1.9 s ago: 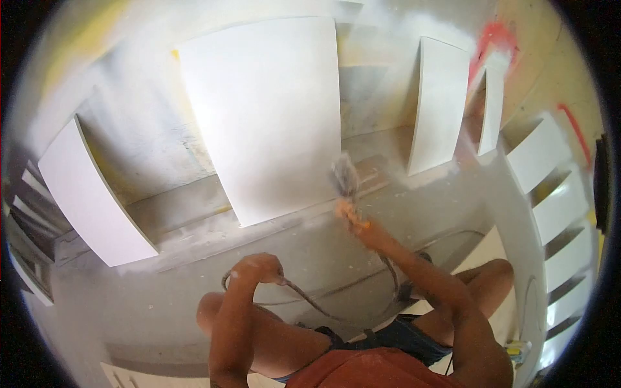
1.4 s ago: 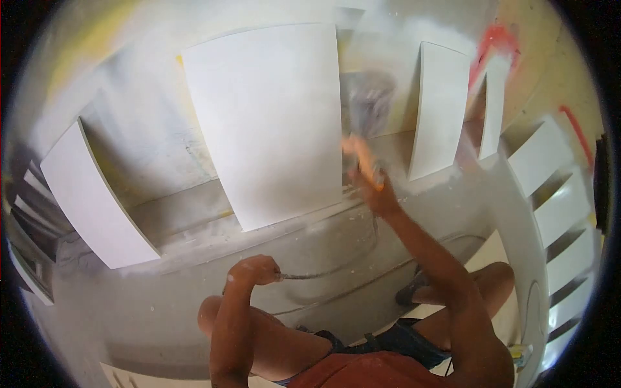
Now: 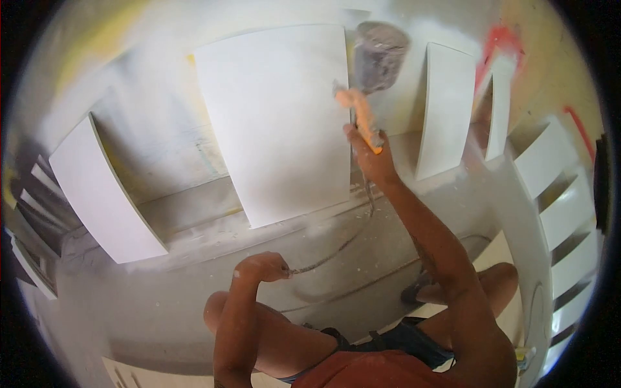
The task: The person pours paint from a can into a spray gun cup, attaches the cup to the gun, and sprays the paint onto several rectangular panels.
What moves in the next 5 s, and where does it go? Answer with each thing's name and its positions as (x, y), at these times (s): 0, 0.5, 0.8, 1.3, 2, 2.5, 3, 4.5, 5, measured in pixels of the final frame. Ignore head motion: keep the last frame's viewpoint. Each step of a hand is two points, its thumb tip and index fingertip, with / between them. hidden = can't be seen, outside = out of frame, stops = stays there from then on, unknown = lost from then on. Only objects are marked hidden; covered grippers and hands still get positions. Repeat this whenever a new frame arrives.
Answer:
orange spray gun with paint cup: (362, 102) (340, 226) (347, 102) (337, 225) (334, 184) (324, 103) (322, 230) (304, 201) (281, 110)
paint-stained air hose: (320, 263) (315, 306) (317, 259) (313, 305) (307, 288) (318, 264) (307, 310) (298, 302) (307, 267)
left hand: (289, 277)/(284, 273) (289, 280)/(281, 274) (284, 276)/(280, 271) (289, 278)/(280, 272) (282, 277)/(277, 271) (286, 280)/(281, 274) (285, 287)/(276, 278) (280, 282)/(270, 276) (279, 281)/(269, 279)
right hand: (347, 133)/(350, 140) (346, 242)/(346, 238) (329, 132)/(334, 138) (339, 241)/(343, 237) (332, 210)/(338, 203) (309, 137)/(316, 141) (326, 247)/(332, 248) (303, 223)/(310, 222) (274, 149)/(278, 148)

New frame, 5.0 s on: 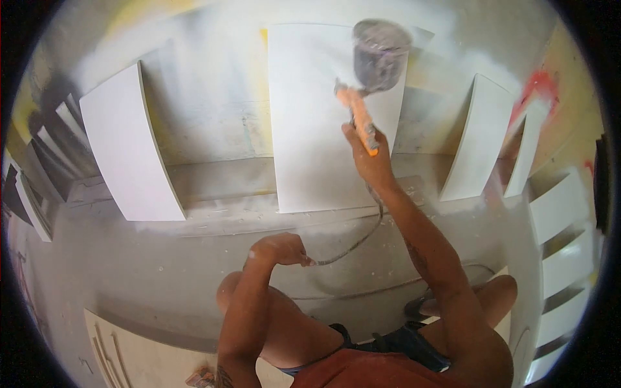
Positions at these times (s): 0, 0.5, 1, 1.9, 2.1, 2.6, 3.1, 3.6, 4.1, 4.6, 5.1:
orange spray gun with paint cup: (358, 103) (325, 224) (349, 102) (332, 104) (317, 202) (309, 78) (317, 226) (353, 252) (356, 252) (364, 245) (360, 245)
paint-stained air hose: (340, 257) (324, 306) (338, 260) (344, 273) (329, 311) (349, 274) (323, 312) (330, 297) (304, 271) (298, 283) (306, 267)
left hand: (311, 266)/(298, 263) (314, 274)/(301, 273) (314, 266)/(300, 269) (322, 277)/(304, 277) (320, 286)/(302, 277) (321, 281)/(308, 274) (318, 289)/(306, 278) (319, 277)/(312, 275) (342, 298)/(338, 297) (332, 307)/(329, 306) (340, 299)/(338, 298)
right hand: (345, 136)/(346, 137) (328, 239)/(332, 238) (333, 132)/(334, 136) (321, 135)/(322, 136) (316, 219)/(320, 218) (299, 104)/(305, 108) (317, 242)/(321, 243) (352, 267)/(352, 266) (355, 265)/(354, 262) (362, 257)/(360, 258) (358, 257)/(356, 259)

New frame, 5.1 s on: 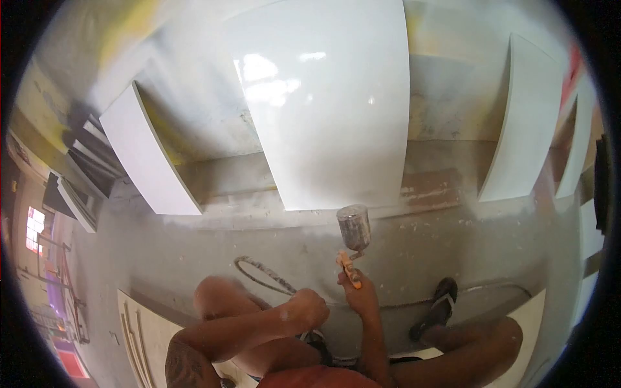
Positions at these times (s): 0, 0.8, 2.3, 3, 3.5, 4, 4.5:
orange spray gun with paint cup: (349, 260) (327, 261) (309, 157) (330, 120) (333, 198) (341, 211) (393, 114)
paint-stained air hose: (277, 278) (261, 282) (298, 319) (308, 302) (295, 326) (303, 325) (325, 298)
left hand: (307, 319)/(307, 317) (291, 323)/(296, 319) (277, 311)/(272, 302) (282, 307)/(278, 297) (288, 318)/(281, 305) (287, 311)/(281, 300) (300, 306)/(290, 296)
right hand: (342, 275)/(344, 275) (321, 274)/(325, 277) (295, 190)/(304, 195) (302, 157)/(308, 156) (325, 221)/(336, 220) (338, 232)/(345, 230) (355, 150)/(358, 151)

